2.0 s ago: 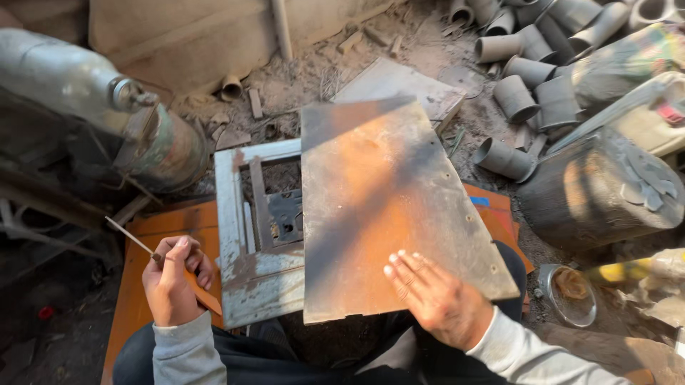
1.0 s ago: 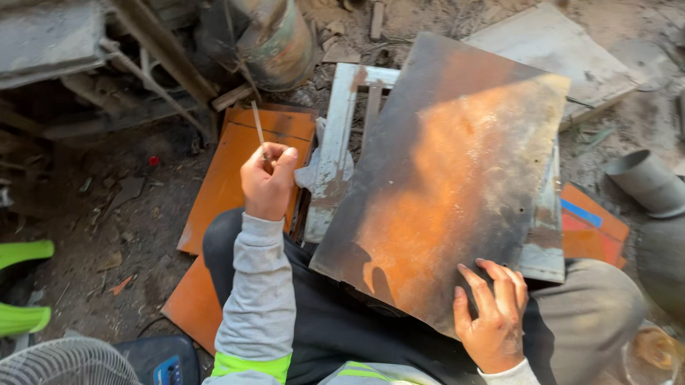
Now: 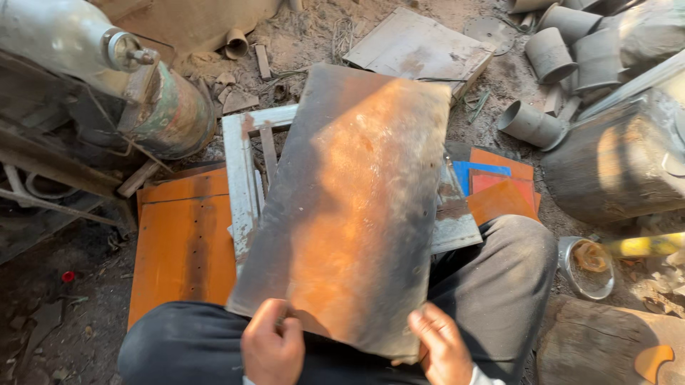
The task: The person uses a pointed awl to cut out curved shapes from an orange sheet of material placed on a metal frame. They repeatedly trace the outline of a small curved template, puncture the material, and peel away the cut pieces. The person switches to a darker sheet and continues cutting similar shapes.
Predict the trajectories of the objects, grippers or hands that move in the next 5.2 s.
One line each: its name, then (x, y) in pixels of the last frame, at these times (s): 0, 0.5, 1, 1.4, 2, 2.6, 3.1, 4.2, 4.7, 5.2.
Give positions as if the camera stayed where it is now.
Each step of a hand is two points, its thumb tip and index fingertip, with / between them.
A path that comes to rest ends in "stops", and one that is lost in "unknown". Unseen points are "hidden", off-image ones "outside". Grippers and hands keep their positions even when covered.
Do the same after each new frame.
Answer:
dark orange-stained rectangular sheet: (348, 209) (364, 228) (403, 204) (401, 202) (401, 202) (401, 202) (411, 207) (427, 217) stops
wooden-handled awl: (206, 257) (233, 257) (279, 189) (301, 191) (325, 203) (333, 218) (350, 163) (353, 169) (351, 169) (359, 171)
rusty pale blue metal frame: (348, 182) (348, 182) (348, 182) (348, 182) (348, 182) (348, 182) (348, 182) (356, 197) stops
left hand: (286, 317)/(290, 311) (241, 252)/(241, 250) (282, 195)/(274, 194) (311, 189)/(318, 205) (325, 218)/(316, 218) (346, 240)/(339, 238) (292, 219)/(278, 199) (264, 259)/(264, 276) (259, 222)/(260, 222) (266, 209)/(262, 194)
right hand: (413, 318)/(399, 310) (380, 284)/(375, 278) (391, 224)/(393, 203) (346, 225)/(333, 210) (321, 202)/(326, 207) (335, 216)/(330, 203) (345, 167)/(345, 141) (350, 174)/(355, 159) (346, 168)/(353, 157) (348, 168)/(365, 164)

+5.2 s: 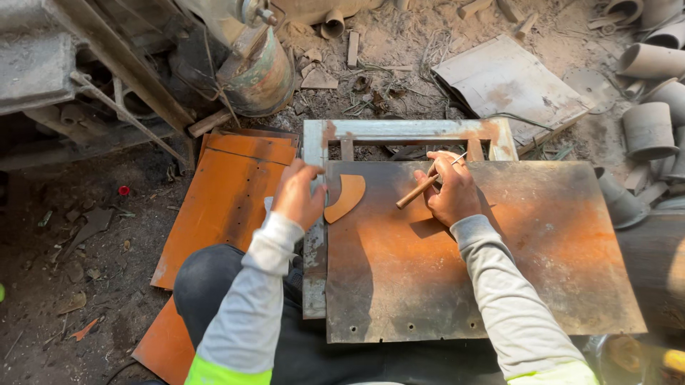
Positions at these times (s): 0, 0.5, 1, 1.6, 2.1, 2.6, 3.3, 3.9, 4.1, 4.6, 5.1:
dark orange-stained rectangular sheet: (476, 248) (492, 254) (495, 259) (492, 257) (495, 253) (501, 257) stops
wooden-handled awl: (427, 184) (438, 191) (444, 194) (375, 226) (375, 233) (376, 233) (375, 236) (376, 239) stops
small curved orange template: (349, 197) (368, 204) (370, 209) (361, 195) (360, 199) (365, 201) (363, 205) stops
left hand: (325, 190)/(326, 175) (369, 229)/(351, 201) (349, 192)/(360, 187) (343, 179)/(349, 169) (342, 192)/(350, 173) (349, 193)/(357, 173) (350, 182)/(354, 178) stops
right hand: (416, 178)/(435, 179) (428, 187)/(444, 182) (426, 189)/(434, 170) (363, 224)/(371, 205) (365, 228)/(366, 204) (367, 231)/(369, 207) (366, 234)/(369, 211) stops

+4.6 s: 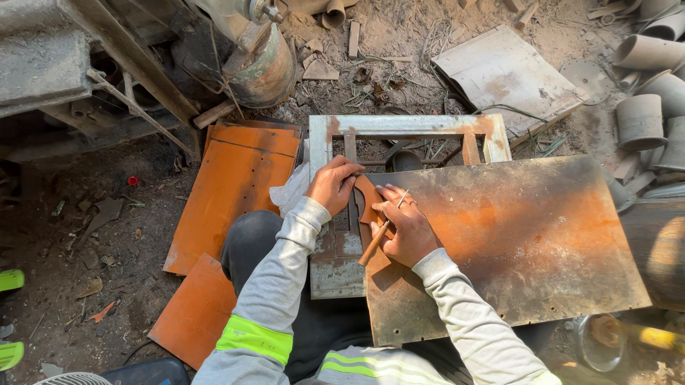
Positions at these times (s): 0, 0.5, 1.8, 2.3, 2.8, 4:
wooden-handled awl: (381, 232) (381, 232) (381, 232) (380, 233) (380, 232) (418, 153)
left hand: (352, 177)/(361, 168) (353, 176)/(362, 171) (356, 180)/(361, 172) (352, 178)/(361, 173) (353, 181)/(361, 174) (369, 223)/(368, 207)
right hand: (373, 227)/(375, 207) (372, 226)/(374, 206) (371, 225)/(375, 207) (370, 227)/(373, 208) (371, 227)/(374, 209) (398, 158)/(388, 174)

